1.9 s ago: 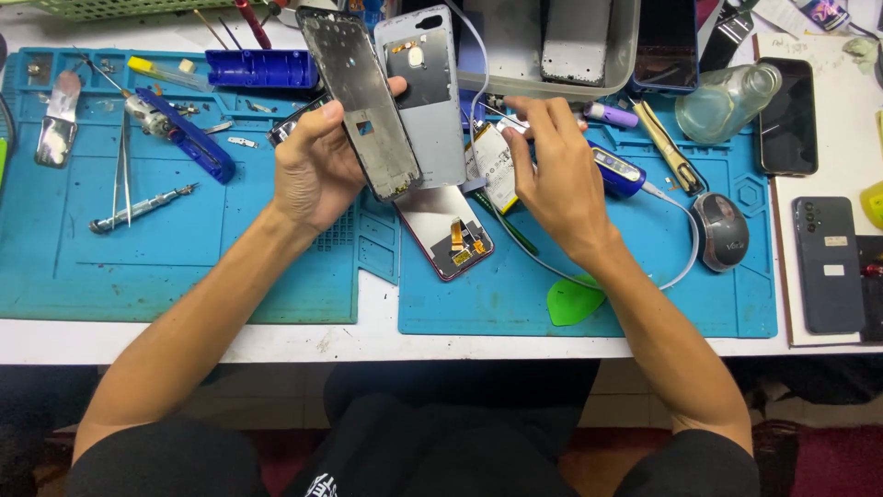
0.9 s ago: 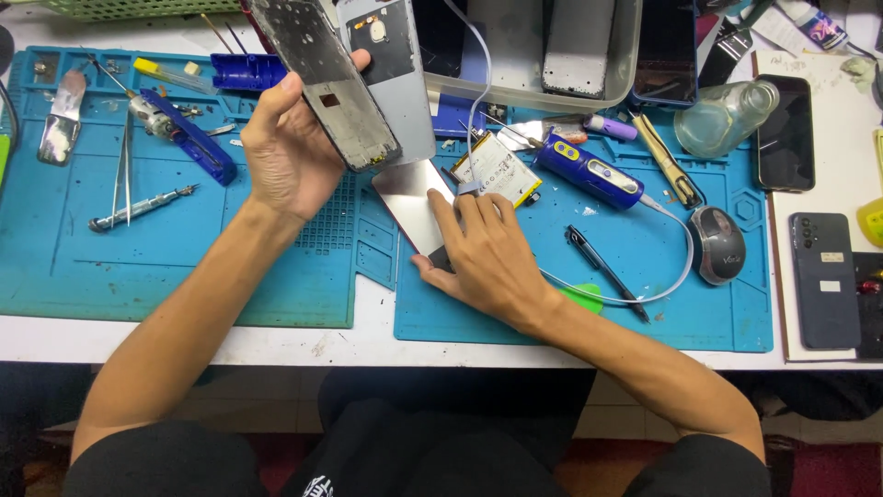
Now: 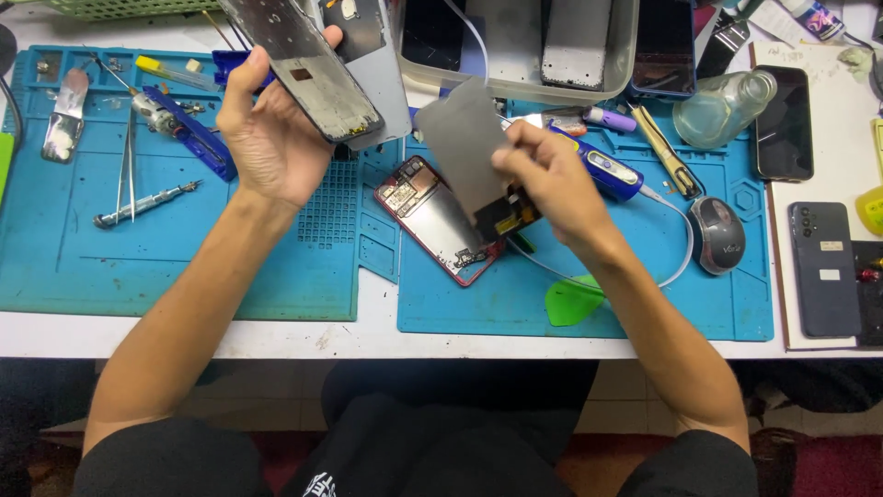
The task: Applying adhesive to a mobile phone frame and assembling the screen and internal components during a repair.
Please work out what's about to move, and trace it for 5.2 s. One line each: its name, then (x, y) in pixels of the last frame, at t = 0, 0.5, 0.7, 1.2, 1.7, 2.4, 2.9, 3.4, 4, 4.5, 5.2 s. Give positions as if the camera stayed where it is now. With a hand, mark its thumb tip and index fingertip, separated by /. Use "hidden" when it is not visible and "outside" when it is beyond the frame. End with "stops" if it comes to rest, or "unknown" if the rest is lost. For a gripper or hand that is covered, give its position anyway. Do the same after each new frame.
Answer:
metal phone mid-frame: (304, 66) (397, 122) (388, 112) (399, 125) (409, 131) (383, 120) (367, 113) (402, 144) (407, 149) (392, 134) (360, 118)
grey phone back cover: (370, 69) (425, 144) (432, 140) (436, 229) stops
phone screen with flex cable: (475, 159) (541, 93) (536, 87) (582, 84) (519, 103) (456, 110) (445, 124) (418, 143) (414, 146) (395, 127) hidden
left hand: (263, 56)/(323, 25) (393, 136)/(419, 119) (381, 130)/(413, 98) (396, 170)/(414, 85) (415, 182)/(417, 90) (405, 176)/(407, 83) (393, 168)/(396, 92) (425, 200)/(430, 145) (423, 199)/(437, 121) (396, 150)/(410, 106) (340, 88)/(337, 85)
right hand: (495, 155)/(506, 158) (559, 90)/(547, 87) (590, 90)/(526, 65) (516, 169)/(613, 81) (472, 199)/(526, 121) (461, 193)/(495, 119) (457, 195)/(475, 123) (442, 211)/(437, 153) (442, 212)/(426, 161) (486, 169)/(454, 145) (470, 162)/(490, 136)

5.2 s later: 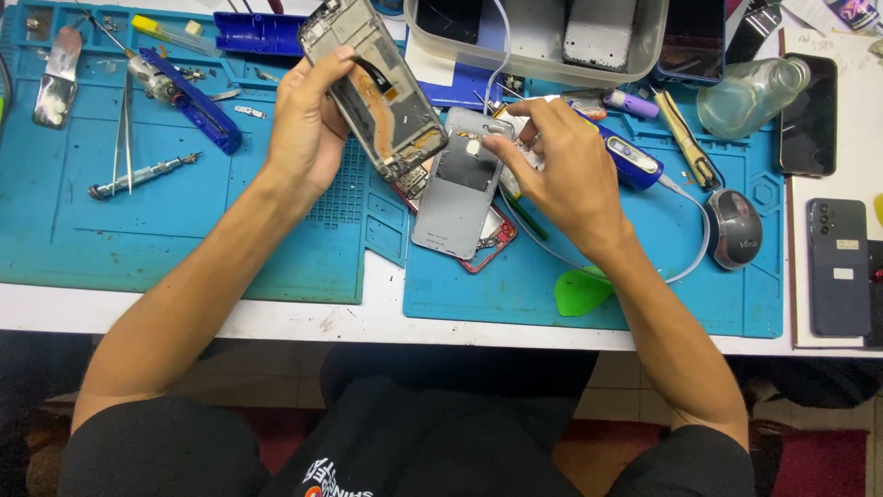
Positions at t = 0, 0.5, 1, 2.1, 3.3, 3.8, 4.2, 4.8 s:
metal phone mid-frame: (373, 90) (363, 104) (371, 106) (387, 118) (385, 116) (384, 120) (346, 90) (341, 92)
grey phone back cover: (462, 184) (492, 152) (579, 114) (571, 194) (554, 202) (571, 230) stops
red phone housing: (486, 242) (486, 242) (486, 242) (486, 242) (486, 242) (486, 242) (486, 242) (418, 187)
silver precision screwdriver: hidden hidden hidden hidden hidden (524, 112) (499, 188) (422, 267)
white phone battery: (534, 167) (534, 167) (534, 167) (516, 148) (502, 167) (479, 186) stops
left hand: (353, 55)/(349, 53) (355, 61)/(364, 58) (356, 77)/(368, 64) (369, 128)/(385, 72) (370, 123)/(384, 70) (367, 123)/(382, 74) (322, 84)/(326, 43) (310, 76)/(289, 77)
right hand: (487, 141)/(509, 115) (559, 94)/(547, 91) (654, 62)/(633, 51) (515, 141)/(526, 113) (519, 142)/(524, 133) (527, 129)/(534, 126) (488, 192)/(482, 177) (446, 259)/(444, 245)

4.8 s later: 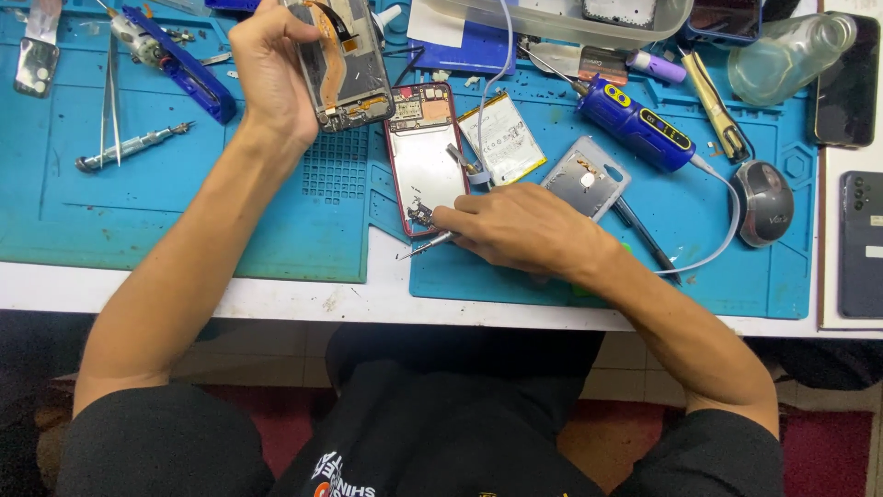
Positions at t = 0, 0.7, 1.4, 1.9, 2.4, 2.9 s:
metal phone mid-frame: (342, 52) (345, 51) (360, 68) (355, 69) (345, 67) (323, 61)
red phone housing: (426, 159) (449, 163) (449, 163) (440, 165) (440, 137) (462, 108)
silver precision screwdriver: (430, 244) (512, 129) (513, 142) (464, 142) (488, 126) (535, 102)
left hand: (309, 35)/(286, 36) (316, 42)/outside (338, 54)/(340, 23) (326, 40)/(305, 45) (309, 31)/(289, 35) outside/(251, 24)
right hand: (456, 237)/(454, 221) (531, 143)/(515, 124) (504, 158)/(524, 168) (469, 154)/(481, 145) (481, 129)/(481, 131) (501, 87)/(500, 102)

